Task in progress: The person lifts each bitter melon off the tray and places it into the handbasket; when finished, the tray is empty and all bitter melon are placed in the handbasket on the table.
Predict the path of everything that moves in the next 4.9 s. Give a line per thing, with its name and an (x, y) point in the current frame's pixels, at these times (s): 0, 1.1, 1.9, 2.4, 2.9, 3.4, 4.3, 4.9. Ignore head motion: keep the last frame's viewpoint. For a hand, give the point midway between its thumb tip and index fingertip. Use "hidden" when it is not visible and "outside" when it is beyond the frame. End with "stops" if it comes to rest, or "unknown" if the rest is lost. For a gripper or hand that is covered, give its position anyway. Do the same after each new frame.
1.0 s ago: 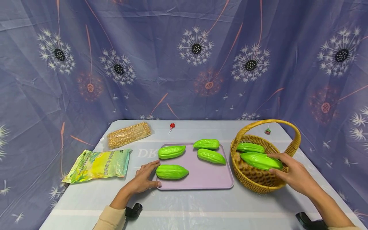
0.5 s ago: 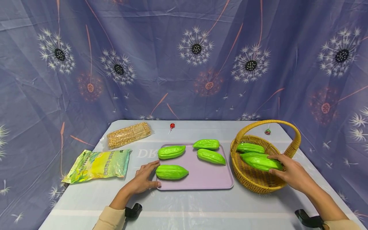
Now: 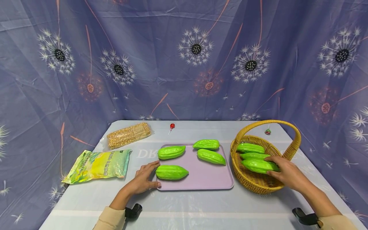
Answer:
right hand: (268, 168) (265, 170) (264, 169) (265, 169) (264, 166) (254, 164) (215, 165) (192, 168)

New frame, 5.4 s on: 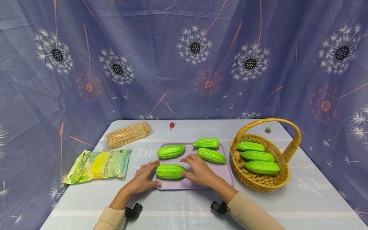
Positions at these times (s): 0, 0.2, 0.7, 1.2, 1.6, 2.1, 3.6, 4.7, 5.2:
green bitter melon: (171, 171) (171, 171) (171, 171) (171, 171) (171, 172) (175, 168) (214, 164) (252, 166) (257, 169)
right hand: (180, 169) (177, 170) (172, 169) unknown

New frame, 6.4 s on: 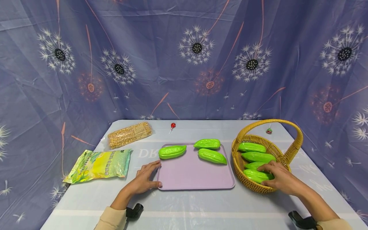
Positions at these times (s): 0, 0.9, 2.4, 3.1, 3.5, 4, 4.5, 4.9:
right hand: (260, 179) (253, 176) (254, 167) (238, 161) (225, 159) (215, 157) (211, 156) (210, 155)

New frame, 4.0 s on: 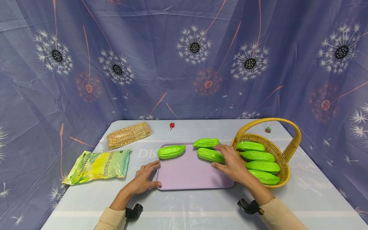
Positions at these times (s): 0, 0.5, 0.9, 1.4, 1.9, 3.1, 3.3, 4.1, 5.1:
green bitter melon: (210, 155) (210, 155) (208, 154) (208, 154) (206, 157) (202, 164) (203, 165) (209, 161) (240, 161)
right hand: (213, 157) (209, 155) (208, 155) (209, 155) (208, 159) (205, 166) (206, 166) (213, 164) (245, 164)

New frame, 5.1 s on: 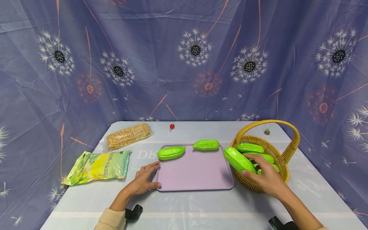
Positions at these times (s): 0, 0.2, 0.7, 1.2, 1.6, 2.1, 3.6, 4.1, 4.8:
green bitter melon: (240, 162) (247, 162) (256, 160) (251, 157) (247, 156) (243, 155) (240, 156) stops
right hand: (245, 165) (252, 165) (261, 163) (255, 159) (251, 157) (247, 157) (242, 160) (244, 159) (228, 161)

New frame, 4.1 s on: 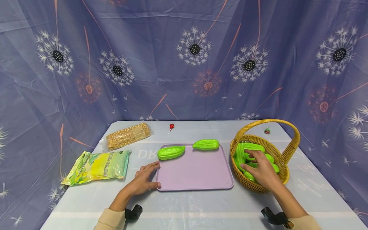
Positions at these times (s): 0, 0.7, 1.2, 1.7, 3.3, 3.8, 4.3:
right hand: (244, 159) (228, 161) (213, 160) (206, 152) (205, 144) stops

